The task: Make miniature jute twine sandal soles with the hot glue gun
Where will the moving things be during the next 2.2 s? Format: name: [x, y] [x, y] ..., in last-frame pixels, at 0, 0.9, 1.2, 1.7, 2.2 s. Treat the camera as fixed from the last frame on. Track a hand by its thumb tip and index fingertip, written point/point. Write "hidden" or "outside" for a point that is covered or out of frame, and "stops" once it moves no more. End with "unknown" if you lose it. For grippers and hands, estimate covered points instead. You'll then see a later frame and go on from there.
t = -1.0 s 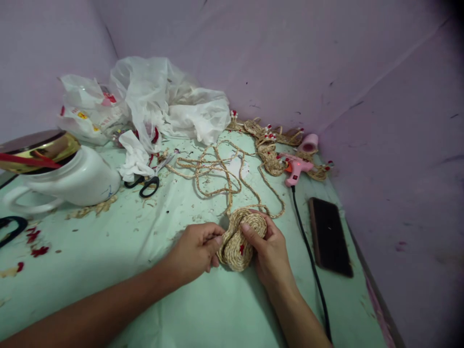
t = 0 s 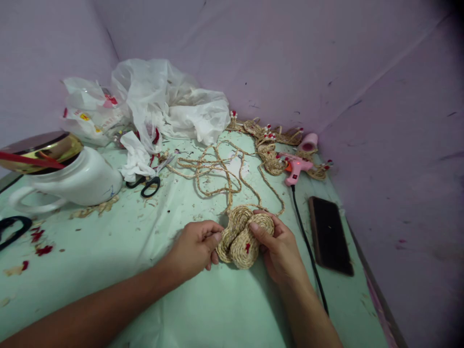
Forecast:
coiled jute sandal sole: [250, 242] [234, 223] [236, 226] [246, 220] [249, 220]
coiled jute sandal sole: [231, 235] [248, 264] stops
black-handled scissors: [152, 180] [152, 180] [152, 180] [154, 178] [232, 255]
left hand: [224, 236]/[228, 241] [201, 209]/[205, 218] [144, 187]/[144, 190] [144, 190]/[147, 193] [203, 225]/[204, 230]
right hand: [251, 223]/[255, 213] [235, 217]/[235, 212] [237, 218]/[236, 212] [252, 216]/[246, 207] [255, 211]/[250, 205]

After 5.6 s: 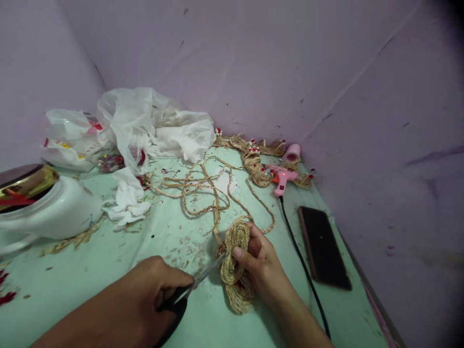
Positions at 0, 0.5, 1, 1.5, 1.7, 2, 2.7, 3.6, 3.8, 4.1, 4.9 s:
coiled jute sandal sole: [235, 250] [237, 249] [235, 248] [238, 244] [239, 243] [238, 243] [236, 245] [236, 243] [235, 246] [239, 240] [201, 279]
black-handled scissors: hidden hidden [185, 295] [188, 294] [192, 292] [192, 292] [189, 292] [188, 289] [194, 287] [190, 266] [174, 247]
right hand: [233, 249]/[234, 228] [237, 246]/[241, 225] [235, 248]/[237, 218] [237, 242]/[243, 217] [237, 241]/[246, 218] [236, 243]/[244, 221] [234, 243]/[242, 223] [234, 242]/[241, 223] [232, 243]/[235, 226] [236, 238]/[243, 222] [219, 261]/[214, 249]

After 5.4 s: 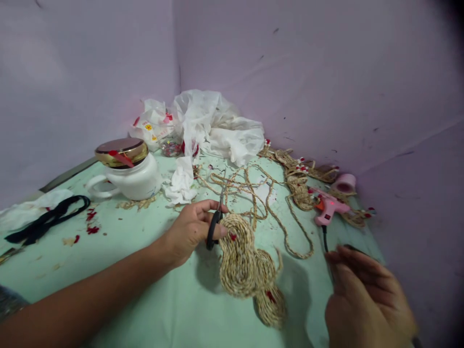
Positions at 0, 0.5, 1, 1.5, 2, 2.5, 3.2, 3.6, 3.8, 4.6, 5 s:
coiled jute sandal sole: [237, 255] [278, 251] [281, 256] [283, 256] [282, 258] [282, 257] [283, 254] [264, 276] [246, 262] [249, 268] [250, 268]
black-handled scissors: [216, 220] [225, 249] [243, 280] [243, 278] [235, 257] [249, 275] [237, 235] [236, 263] [231, 229] [234, 240] [232, 236]
left hand: [230, 232]/[226, 213] [246, 257]/[244, 250] [245, 296]/[251, 297] [250, 291]/[253, 278] [243, 246]/[251, 267] [242, 287]/[250, 271] [244, 247]/[241, 231] [244, 267]/[261, 257] [247, 244]/[237, 222] [254, 253]/[238, 230] [249, 243]/[237, 228]
right hand: [330, 256]/[339, 251] [276, 251]/[276, 240] [277, 249]/[278, 243] [278, 249]/[279, 243] [275, 253]/[275, 240] [275, 253]/[278, 237] [290, 249]/[288, 240] [281, 250]/[255, 247] [306, 244]/[270, 251] [260, 266]/[256, 251] [261, 265]/[257, 252]

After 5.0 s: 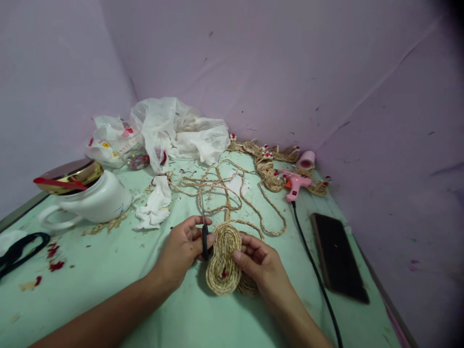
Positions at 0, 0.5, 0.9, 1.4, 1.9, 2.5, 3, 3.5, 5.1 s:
coiled jute sandal sole: [224, 259] [233, 270] [239, 277] [237, 282] [236, 276] [241, 269] [238, 269] [229, 259] [259, 235]
black-handled scissors: [204, 234] [212, 241] [207, 237] [211, 239] [211, 237] [213, 242] [215, 245] [207, 237] [214, 285]
left hand: [219, 236]/[210, 225] [228, 247]/[215, 231] [225, 240]/[214, 229] [226, 246]/[216, 229] [223, 239]/[216, 228] [230, 253]/[219, 233] [232, 259]/[221, 237] [223, 246]/[211, 227] [198, 302]/[201, 308]
right hand: [231, 253]/[230, 242] [236, 248]/[230, 247] [235, 248]/[226, 248] [229, 257]/[220, 255] [235, 251]/[227, 249] [240, 246]/[240, 240] [237, 247]/[236, 238] [229, 266]/[225, 241] [250, 246]/[251, 231]

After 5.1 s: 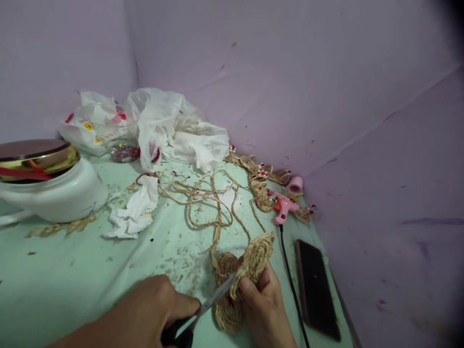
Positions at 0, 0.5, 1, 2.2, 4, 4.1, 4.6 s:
coiled jute sandal sole: [252, 263] [250, 266] [261, 273] [251, 261] [282, 258] [269, 262] [250, 265]
black-handled scissors: [194, 320] [196, 314] [197, 317] [208, 289] hidden [197, 294] [205, 309]
left hand: [172, 344]/outside [172, 335]/[197, 306] [185, 331]/[194, 336] [187, 320]/[203, 284] unknown
right hand: [243, 277]/[243, 256] [236, 271]/[246, 261] [242, 277]/[260, 258] [238, 261]/[248, 254] [270, 258]/[275, 254] [259, 263]/[261, 258] [238, 283]/[236, 269]

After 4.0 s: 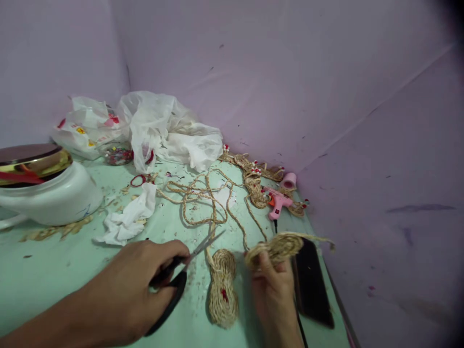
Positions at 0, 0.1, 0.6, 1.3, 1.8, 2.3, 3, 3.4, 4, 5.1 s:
coiled jute sandal sole: [274, 249] [261, 254] [242, 257] [230, 265] [231, 266] [231, 267] [243, 249] [228, 258] [216, 277] [207, 275]
black-handled scissors: hidden [191, 286] [198, 300] [192, 313] [191, 312] [193, 310] [170, 246] [163, 228] [167, 223] [167, 223]
right hand: [262, 250]/[267, 247] [251, 255]/[253, 251] [231, 274]/[230, 262] [220, 283]/[219, 263] [222, 282]/[221, 264] [215, 284]/[219, 262] [243, 254]/[246, 241] [233, 264]/[227, 243] [236, 257]/[206, 275] [217, 277]/[215, 262]

